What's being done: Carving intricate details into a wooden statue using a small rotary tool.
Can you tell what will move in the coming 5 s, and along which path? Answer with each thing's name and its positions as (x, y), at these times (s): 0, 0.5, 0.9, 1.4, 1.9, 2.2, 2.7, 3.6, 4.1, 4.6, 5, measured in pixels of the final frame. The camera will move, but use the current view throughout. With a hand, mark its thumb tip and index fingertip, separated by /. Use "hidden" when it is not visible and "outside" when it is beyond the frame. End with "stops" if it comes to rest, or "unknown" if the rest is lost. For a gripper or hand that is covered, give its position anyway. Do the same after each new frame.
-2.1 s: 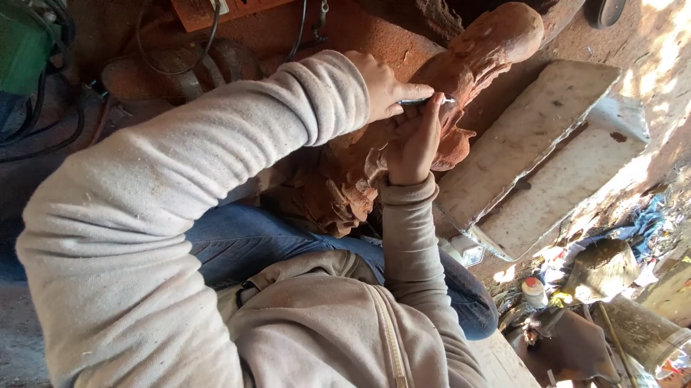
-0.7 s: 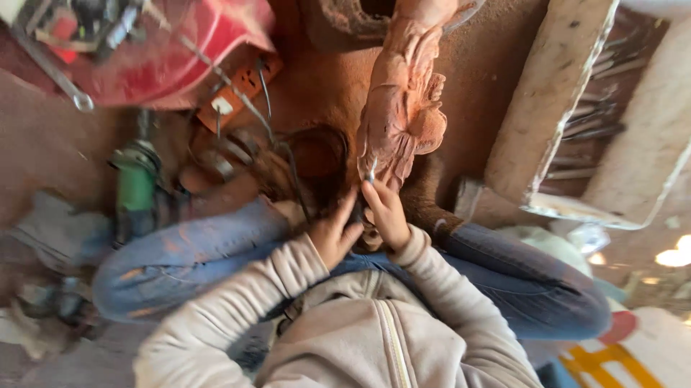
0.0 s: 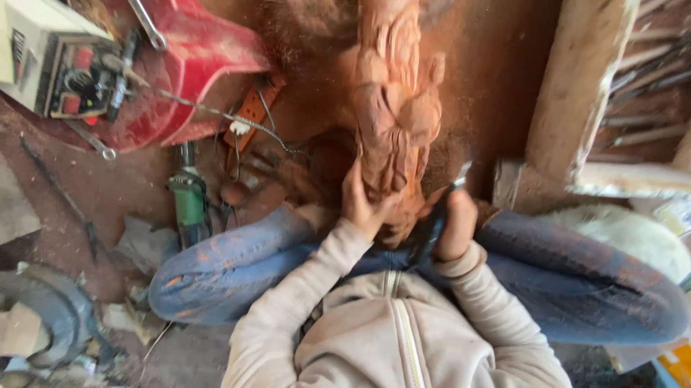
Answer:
black handheld rotary tool: (437, 216) (452, 225) (436, 225) (391, 200) (389, 191) (390, 190) (390, 191) (417, 204) (427, 203) (434, 196) (435, 193)
carved reddish wooden statue: (394, 113) (397, 122) (400, 124) (408, 113) stops
left hand: (398, 194)/(359, 161) (410, 189)/(367, 140) (408, 192)/(371, 144) (392, 220)/(390, 185) (383, 210)/(387, 182) (384, 209)/(388, 181) (384, 210)/(388, 183) (427, 229)/(410, 188) (440, 227)/(418, 182) (449, 214)/(419, 183) (461, 216)/(428, 189)
right hand: (464, 192)/(430, 207) (481, 194)/(454, 205) (444, 191)/(437, 207) (396, 183)/(394, 197) (396, 177)/(394, 195) (396, 174)/(396, 195) (398, 176)/(396, 196) (415, 176)/(415, 189) (424, 174)/(423, 187) (425, 166)/(430, 181) (425, 166)/(432, 182)

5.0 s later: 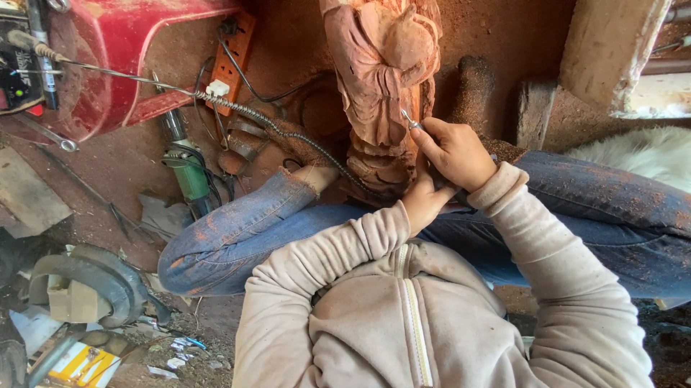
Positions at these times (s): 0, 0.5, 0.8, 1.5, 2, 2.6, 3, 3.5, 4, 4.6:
left hand: (468, 183)/(432, 150) (464, 187)/(441, 160) (452, 193)/(441, 170) (451, 189)/(437, 162) (454, 188)/(432, 157) (438, 196)/(412, 163) (435, 196)/(416, 163) (438, 199)/(426, 169) (447, 193)/(440, 173) (450, 188)/(447, 173)
right hand: (413, 131)/(427, 148) (414, 139)/(428, 153) (405, 144)/(420, 154) (408, 138)/(419, 151) (410, 139)/(419, 152) (408, 141)/(419, 150) (414, 139)/(424, 150) (415, 135)/(419, 146) (415, 130)/(423, 142) (411, 130)/(423, 141)

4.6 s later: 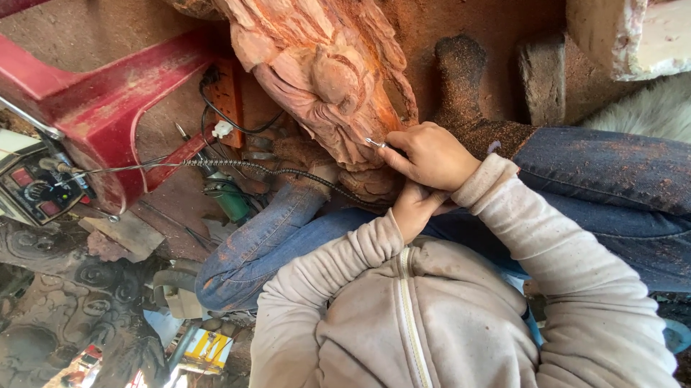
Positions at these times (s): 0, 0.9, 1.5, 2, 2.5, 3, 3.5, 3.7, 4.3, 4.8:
black handheld rotary tool: (408, 164) (412, 166) (413, 164) (408, 157) (433, 153) (466, 152) (476, 140) (451, 155) (400, 165) (394, 171)
left hand: (448, 189)/(447, 170) (452, 188)/(453, 173) (452, 183)/(454, 173) (436, 178)/(437, 164) (475, 180)/(468, 148) (483, 188)/(479, 154) (495, 183)/(481, 133) (482, 190)/(473, 153) (446, 189)/(438, 162) (435, 186)/(429, 164)
right hand: (380, 148)/(401, 152) (381, 151)/(403, 154) (382, 148)/(403, 151) (382, 149)/(387, 145) (398, 156)/(405, 151) (295, 330)/(280, 318) (305, 310)/(305, 295) (421, 216)/(431, 239) (359, 165)/(378, 164) (347, 167)/(373, 169)

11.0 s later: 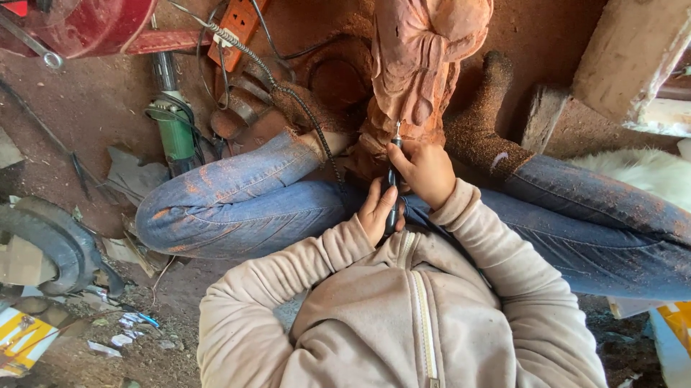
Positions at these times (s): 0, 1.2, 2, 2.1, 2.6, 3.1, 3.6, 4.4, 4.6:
black handheld rotary tool: (393, 178) (391, 167) (392, 155) (390, 155) (390, 156) (367, 159) stops
left hand: (391, 191)/(395, 178) (391, 181)/(395, 169) (391, 172)/(391, 156) (390, 172)/(391, 156) (388, 175)/(388, 158) (363, 181)/(360, 149) (370, 179)/(368, 146) stops
right hand: (386, 147)/(400, 167) (387, 137)/(404, 157) (389, 127)/(407, 149) (387, 128)/(408, 150) (392, 129)/(404, 154) (363, 137)/(380, 163) (378, 136)/(386, 162) stops

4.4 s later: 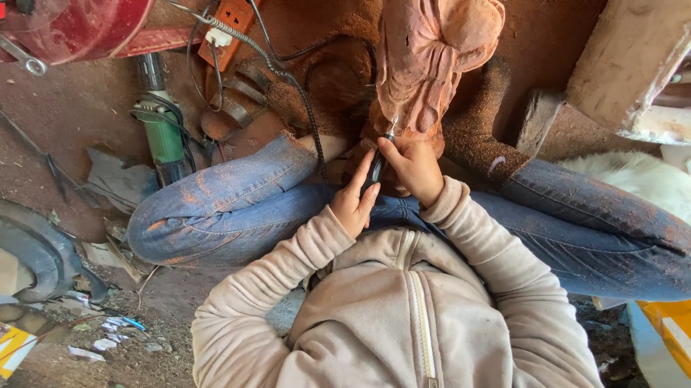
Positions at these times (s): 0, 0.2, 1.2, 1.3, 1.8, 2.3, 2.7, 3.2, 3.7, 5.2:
black handheld rotary tool: (377, 164) (373, 164) (362, 127) (362, 125) (352, 136) (351, 132) (353, 130) (356, 129) (362, 132) (379, 138)
left hand: (373, 187)/(370, 153) (372, 186)/(368, 152) (366, 150)/(352, 116) (366, 149)/(353, 116) (356, 159)/(350, 121) (354, 152)/(351, 115) (355, 153)/(352, 116) (361, 148)/(357, 109) (369, 155)/(361, 116) (385, 168)/(370, 127)
right hand: (380, 140)/(387, 165) (376, 140)/(383, 164) (364, 103)/(392, 128) (364, 103)/(392, 129) (358, 110)/(366, 136) (356, 101)/(363, 127) (361, 101)/(366, 129) (362, 98)/(367, 124) (364, 96)/(364, 123) (374, 104)/(387, 135)

